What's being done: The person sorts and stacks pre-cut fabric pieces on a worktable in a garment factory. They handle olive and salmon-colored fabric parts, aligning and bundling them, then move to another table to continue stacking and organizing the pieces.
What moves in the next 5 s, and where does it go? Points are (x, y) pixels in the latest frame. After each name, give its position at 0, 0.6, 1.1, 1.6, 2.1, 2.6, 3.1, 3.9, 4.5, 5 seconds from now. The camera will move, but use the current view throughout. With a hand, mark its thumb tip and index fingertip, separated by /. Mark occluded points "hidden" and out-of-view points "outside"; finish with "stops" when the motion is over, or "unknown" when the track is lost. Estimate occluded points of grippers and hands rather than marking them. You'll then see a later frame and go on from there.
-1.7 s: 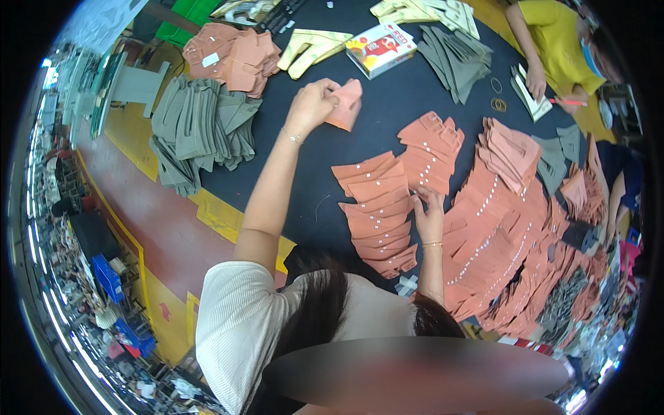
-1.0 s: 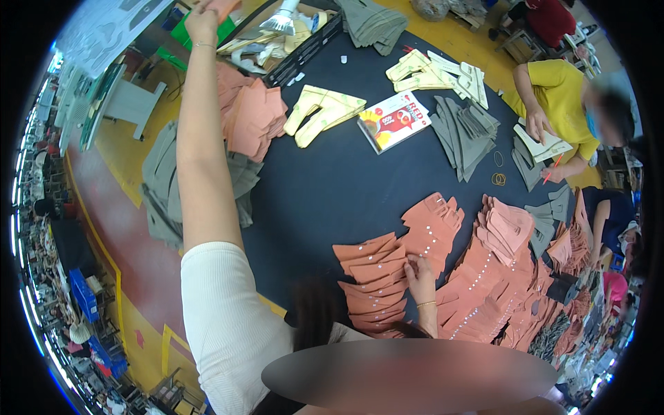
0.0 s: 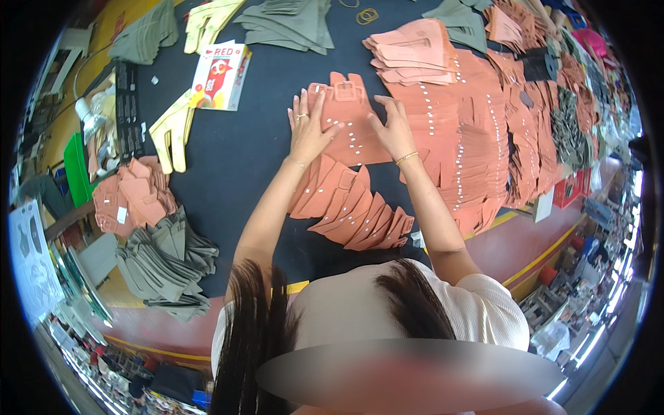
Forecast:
short fanned stack of salmon fabric pieces: (345, 119) (365, 114) (358, 113) stops
long fanned stack of salmon fabric pieces: (348, 205) (348, 205) (344, 204) (341, 201) (353, 199) (361, 200) (364, 204) (375, 213) stops
left hand: (340, 125)/(318, 90) (372, 122)/(352, 76) (305, 146)/(281, 136) (330, 176)/(306, 159) (364, 165)/(354, 131) (357, 132)/(337, 106) (330, 172)/(331, 170) (366, 182)/(359, 176) (362, 178)/(354, 170) (355, 169)/(347, 163)
right hand: (372, 116)/(380, 98) (388, 181)/(388, 170) (405, 217)/(412, 192) (367, 238)/(357, 217) (364, 231)/(370, 212) (369, 220)/(385, 197) (383, 174)/(383, 167) (400, 153)/(397, 148) (388, 171)/(396, 153) (391, 164)/(397, 152)

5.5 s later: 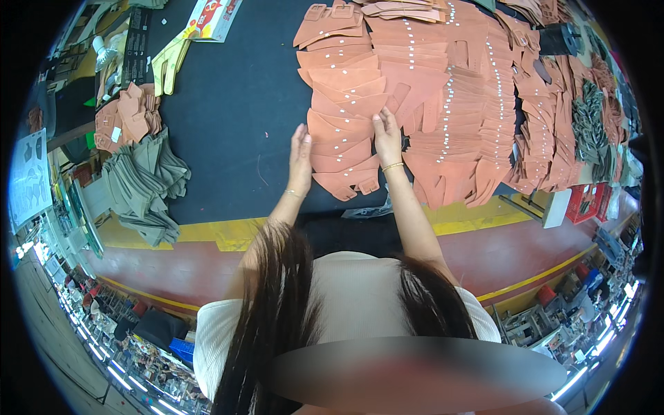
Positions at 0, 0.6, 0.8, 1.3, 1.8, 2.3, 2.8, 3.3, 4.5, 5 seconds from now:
long fanned stack of salmon fabric pieces: (343, 143) (359, 142) stops
left hand: (306, 135)/(304, 125) (322, 149)/(303, 136) (321, 165)/(312, 160) (340, 161)/(324, 147) (332, 164)/(327, 149) (347, 178)/(337, 160) (347, 187)/(336, 165) (362, 189)/(346, 164) stops
right hand: (375, 114)/(381, 106) (388, 126)/(400, 111) (379, 174)/(400, 150) (375, 177)/(399, 151) (363, 161)/(364, 151) (389, 96)/(385, 89) (341, 184)/(333, 172) (366, 197)/(360, 179) stops

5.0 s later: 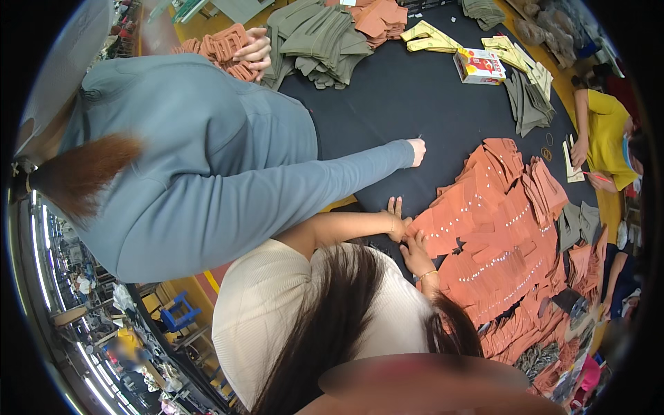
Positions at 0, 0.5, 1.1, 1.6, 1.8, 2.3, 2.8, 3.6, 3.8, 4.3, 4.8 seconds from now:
left hand: (401, 242)/(407, 219) (402, 242)/(408, 221) (404, 240)/(407, 221) (403, 240)/(409, 220) (404, 241)/(410, 221) (402, 240)/(411, 220) (395, 243)/(410, 224) (377, 221)/(405, 198) (371, 212)/(398, 197) (361, 298)/(369, 297) (384, 325)/(387, 319)

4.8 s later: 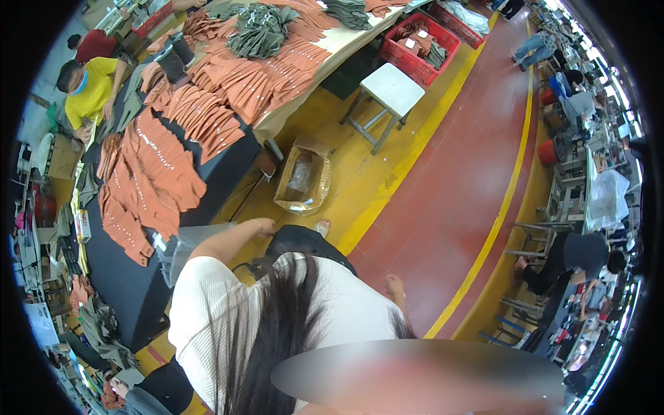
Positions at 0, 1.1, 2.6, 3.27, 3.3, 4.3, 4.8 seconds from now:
left hand: (272, 233)/(272, 231) (330, 151)/(323, 155) (355, 162)/(353, 167) (342, 160)/(336, 164) (339, 157)/(333, 161) (310, 99)/(307, 103) (327, 42)/(321, 46)
right hand: (385, 275)/(384, 277) (414, 129)/(412, 132) (415, 106)/(412, 108) (385, 93)/(383, 95) (383, 92)/(382, 93) (332, 33)/(328, 32) (348, 2)/(348, 0)

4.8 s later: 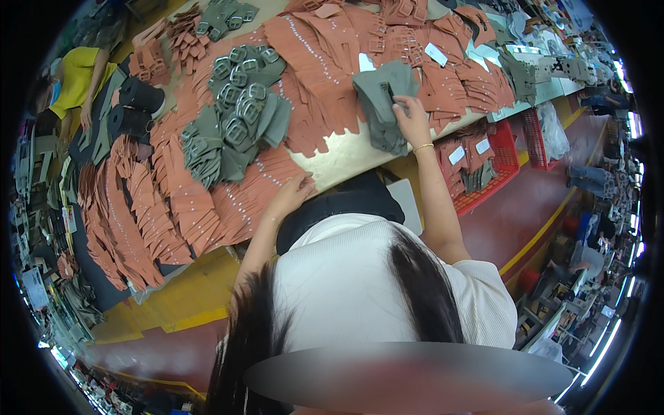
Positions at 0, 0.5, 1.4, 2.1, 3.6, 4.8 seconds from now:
stack of olive fabric pieces: (383, 102) (381, 109) (363, 102) (363, 99) (324, 100) (315, 137)
yellow rubber band: hidden hidden hidden hidden (348, 77) (415, 77)
left hand: (313, 185)/(310, 174) (385, 73)/(369, 73) (360, 99)/(348, 89) (288, 158)/(325, 121) (312, 95)/(313, 93) (313, 128)/(306, 128)
right hand: (394, 106)/(397, 98) (402, 99)/(407, 91) (417, 81)/(403, 80) (385, 90)/(360, 85) (373, 83)/(373, 80) (414, 74)/(414, 76)

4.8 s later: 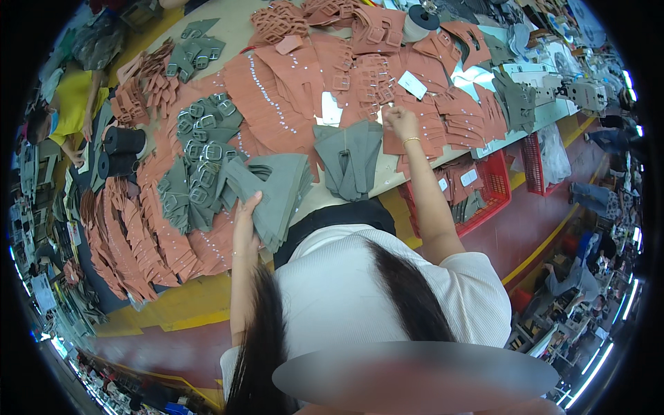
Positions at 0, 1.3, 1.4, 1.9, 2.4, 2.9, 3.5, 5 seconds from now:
stack of olive fabric pieces: (272, 192) (279, 174) (278, 172) (263, 181) (289, 181) (292, 188) (328, 81) (337, 122)
left hand: (258, 195)/(259, 187) (279, 180)/(275, 174) (278, 178)/(275, 173) (244, 181)/(249, 172) (264, 190)/(269, 176) (275, 199)/(272, 185) (313, 87)/(308, 81) (329, 200)/(334, 194)
right hand: (384, 112)/(385, 113) (288, 195)/(299, 151) (294, 188)/(299, 149) (342, 137)/(336, 121) (311, 169)/(302, 154) (309, 179)/(302, 162) (372, 135)/(370, 129) (340, 149)/(350, 117)

